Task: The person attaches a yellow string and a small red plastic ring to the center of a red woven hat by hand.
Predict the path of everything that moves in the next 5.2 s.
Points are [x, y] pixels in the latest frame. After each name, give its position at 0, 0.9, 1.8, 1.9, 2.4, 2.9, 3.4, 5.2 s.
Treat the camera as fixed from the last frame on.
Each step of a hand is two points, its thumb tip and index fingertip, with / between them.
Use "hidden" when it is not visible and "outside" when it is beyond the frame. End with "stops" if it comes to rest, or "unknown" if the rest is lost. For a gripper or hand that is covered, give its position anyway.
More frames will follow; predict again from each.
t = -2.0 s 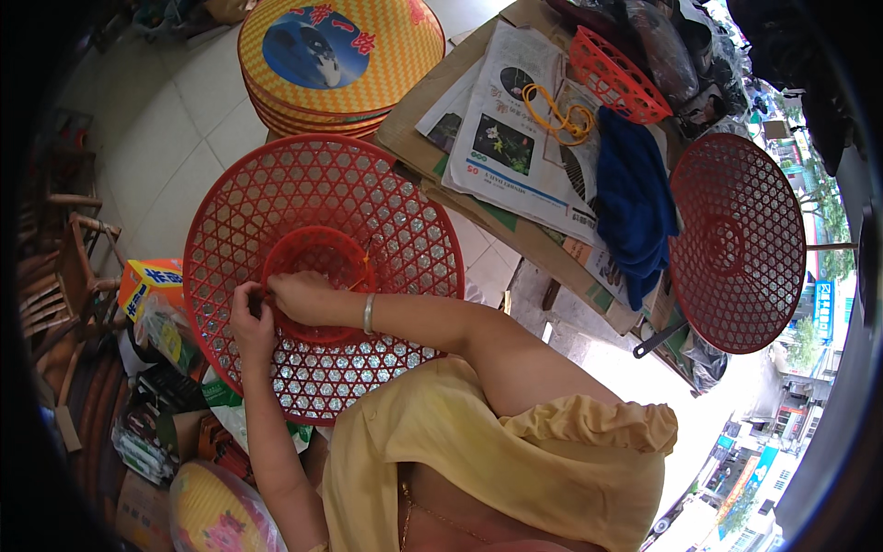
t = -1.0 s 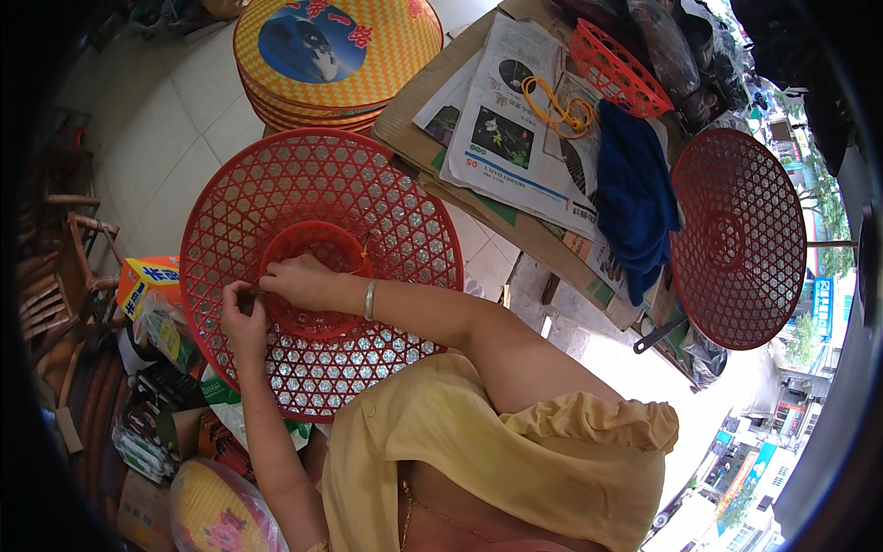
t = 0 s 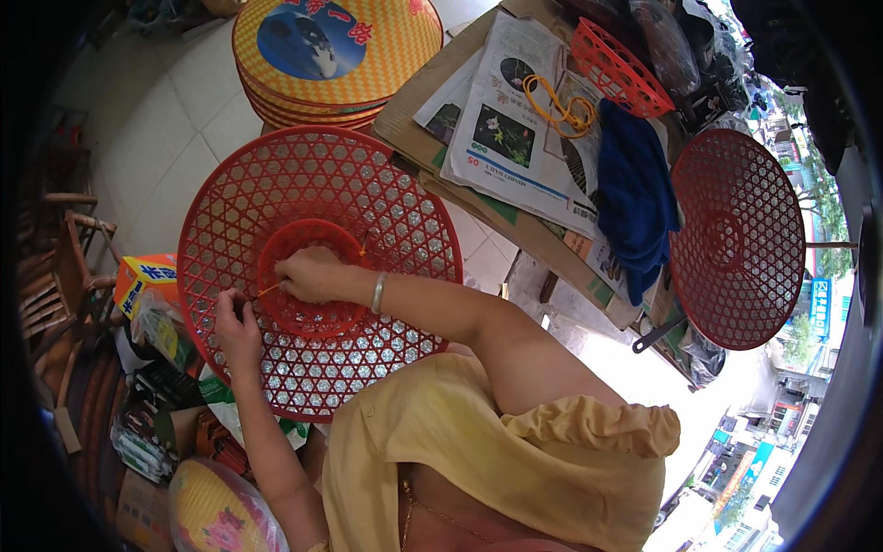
yellow string: [270, 288] [357, 265] [239, 302] [242, 301] [263, 296] [288, 289] [255, 277] [281, 269]
left hand: [246, 304]/[239, 297] [261, 295]/[257, 288] [249, 307]/[211, 280] [260, 303]/[229, 275] [271, 295]/[256, 285] [277, 278]/[275, 271] [279, 257]/[283, 243] [287, 250]/[276, 231]
right hand: [285, 289]/[286, 280] [268, 304]/[272, 298] [257, 317]/[231, 304] [259, 303]/[240, 297] [262, 294]/[261, 301] [292, 289]/[311, 260] [236, 248]/[250, 227] [296, 256]/[299, 235]

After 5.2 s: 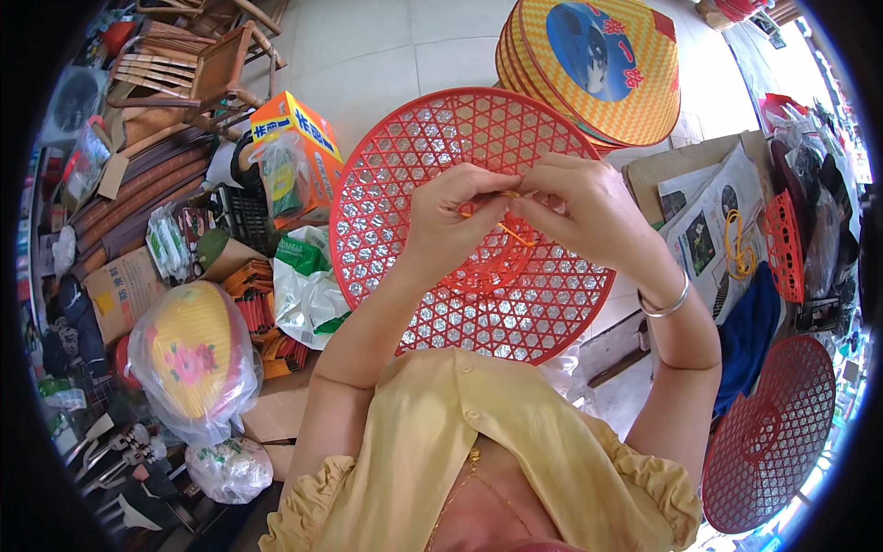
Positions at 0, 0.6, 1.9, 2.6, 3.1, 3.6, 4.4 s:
conical hat with red lattice underside and yellow top: [473, 232] [473, 232] [473, 232] [473, 232] [473, 232] [473, 232] [372, 95]
yellow string: [510, 214] [509, 219] [504, 199] [506, 238] [510, 246] [480, 183] [362, 90]
left hand: [509, 201]/[517, 181] [509, 205]/[504, 196] [499, 195]/[488, 166] [513, 224]/[505, 202] [496, 252]/[485, 242] [392, 219]/[390, 187] [210, 172]/[202, 154]
right hand: [523, 213]/[534, 200] [522, 192]/[531, 195] [557, 154]/[548, 144] [532, 223]/[540, 208] [540, 228]/[547, 218] [543, 185]/[527, 152] [564, 266]/[556, 214]

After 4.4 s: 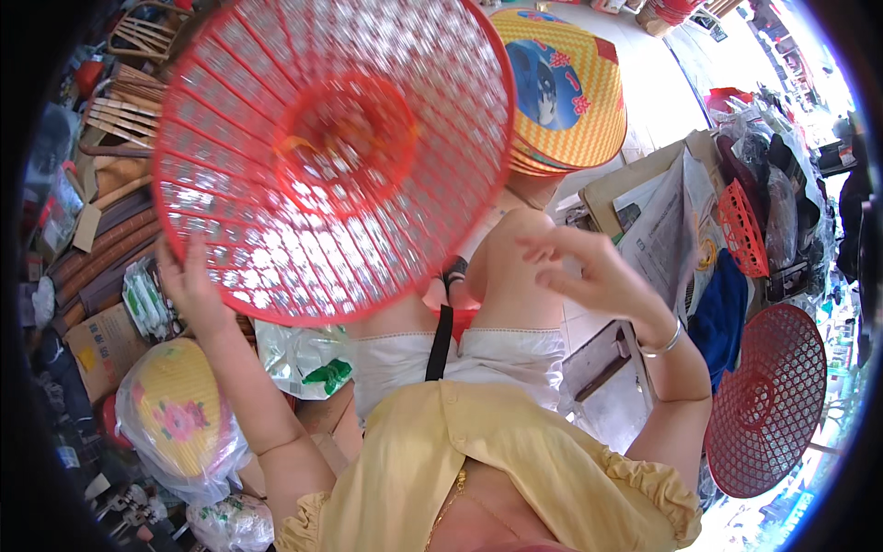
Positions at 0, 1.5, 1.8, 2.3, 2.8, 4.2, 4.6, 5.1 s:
conical hat with red lattice underside and yellow top: [338, 149] [555, 79] [550, 82] [536, 71] [542, 72] [553, 86] stops
conical hat with red lattice underside and yellow top: [763, 400] [763, 400] [763, 400] [763, 400] [763, 400] [784, 409] [600, 166] [425, 267]
left hand: [192, 233]/[182, 214] [480, 94]/[477, 82] [467, 86]/[466, 78] [456, 94]/[444, 86] [474, 98]/[461, 88] [370, 174]/[369, 159] [308, 186]/[333, 174] [291, 286]/[292, 253]
right hand: [534, 289]/[521, 244] [683, 143]/[660, 116] [637, 102]/[649, 88] [563, 67]/[610, 57] [591, 63]/[623, 55] [764, 426]/[776, 414] [630, 408]/[633, 411] [526, 403]/[519, 366]

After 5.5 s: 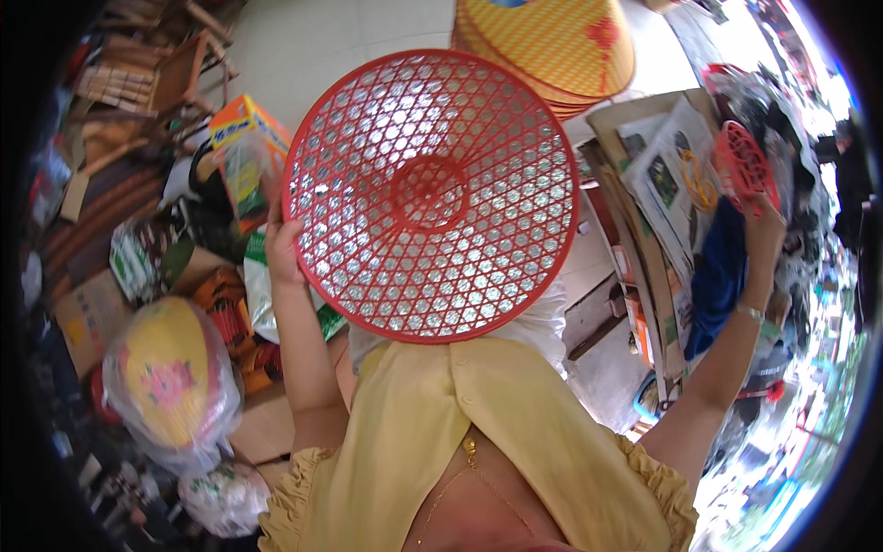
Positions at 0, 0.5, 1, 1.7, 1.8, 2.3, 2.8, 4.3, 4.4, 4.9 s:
conical hat with red lattice underside and yellow top: [430, 195] [327, 116] [426, 147] [372, 109] [420, 151] [429, 201] [438, 197] [439, 197] [438, 196] [450, 202]
small red plastic ring: [745, 168] [557, 95] [542, 94] [521, 92] [475, 124] [434, 208] [438, 189] [455, 187] stops
left hand: [300, 221]/[292, 183] [234, 252]/[187, 222] [397, 251]/[404, 247] [247, 235]/[195, 202] [292, 251]/[256, 209] [337, 269]/[310, 232] [343, 259]/[326, 230] [373, 279]/[362, 255] [372, 279]/[363, 254] [379, 280]/[363, 225]
right hand: [746, 197]/[752, 191] [550, 177]/[547, 171] [455, 146]/[443, 138] [497, 190]/[495, 170] [473, 215]/[465, 202] [439, 268]/[423, 234] [458, 230]/[444, 211] [444, 219]/[447, 218] [444, 217]/[445, 214] [445, 223]/[449, 220]

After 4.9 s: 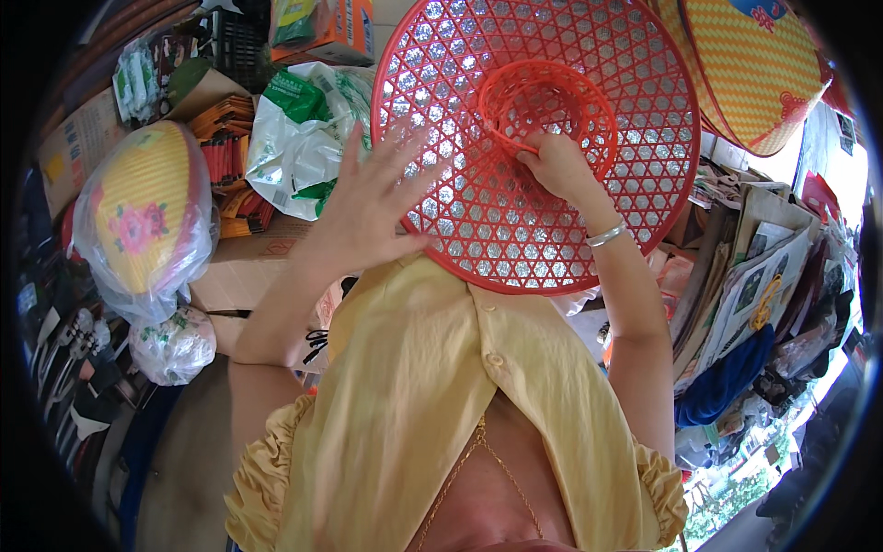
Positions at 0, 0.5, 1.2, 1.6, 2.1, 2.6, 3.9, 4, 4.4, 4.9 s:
conical hat with red lattice underside and yellow top: [535, 130] [536, 127] [515, 144] [514, 142] [526, 137] [531, 140] [526, 107] [526, 105] [544, 98] [532, 121]
small red plastic ring: [548, 121] [545, 122] [521, 142] [534, 131] [548, 126] [541, 128] [544, 93] [543, 97] [555, 90] [546, 104]
left hand: [422, 203]/[435, 135] [421, 216]/[434, 209] [375, 181]/[394, 162] [415, 236]/[437, 219] [393, 181]/[422, 160] [390, 111]/[395, 43] [433, 261]/[422, 189] [419, 275]/[420, 196] [415, 147]/[435, 100] [422, 181]/[427, 174]
right hand: [521, 154]/[525, 151] [521, 162]/[520, 149] [510, 211]/[507, 171] [503, 188]/[508, 164] [500, 160]/[517, 144] [512, 171]/[511, 164] [550, 147]/[540, 132] [532, 157]/[526, 141] [515, 144]/[527, 127] [527, 147]/[524, 138]

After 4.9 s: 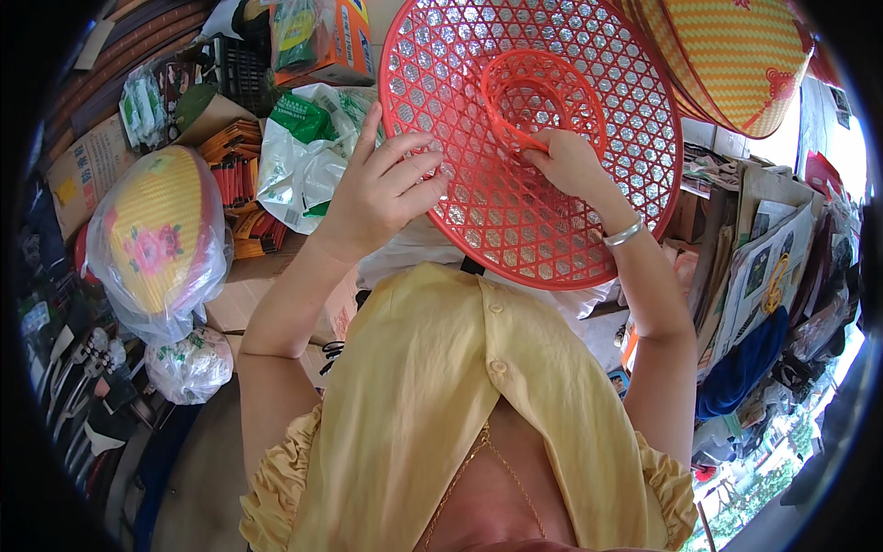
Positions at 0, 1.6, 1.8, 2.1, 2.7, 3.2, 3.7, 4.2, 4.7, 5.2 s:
conical hat with red lattice underside and yellow top: [530, 127] [522, 158] [522, 159] [523, 156] [509, 158] [524, 141] stops
small red plastic ring: [544, 110] [536, 138] [535, 137] [535, 137] [531, 141] [541, 126] [533, 119] [531, 120] [535, 125] [536, 128]
left hand: [428, 189]/[433, 183] [404, 219]/[417, 210] [403, 221]/[422, 209] [405, 223]/[421, 212] [394, 221]/[408, 213] [408, 212]/[413, 208] [411, 214]/[422, 207] [415, 219]/[426, 213] [393, 203]/[409, 193] [405, 215]/[421, 208]
right hand: [529, 153]/[525, 145] [511, 173]/[508, 170] [511, 172]/[508, 171] [515, 164]/[512, 156] [511, 199]/[495, 182] [510, 179]/[519, 157] [521, 162]/[518, 159] [516, 159]/[516, 156] [525, 182]/[516, 171] [506, 185]/[513, 156]

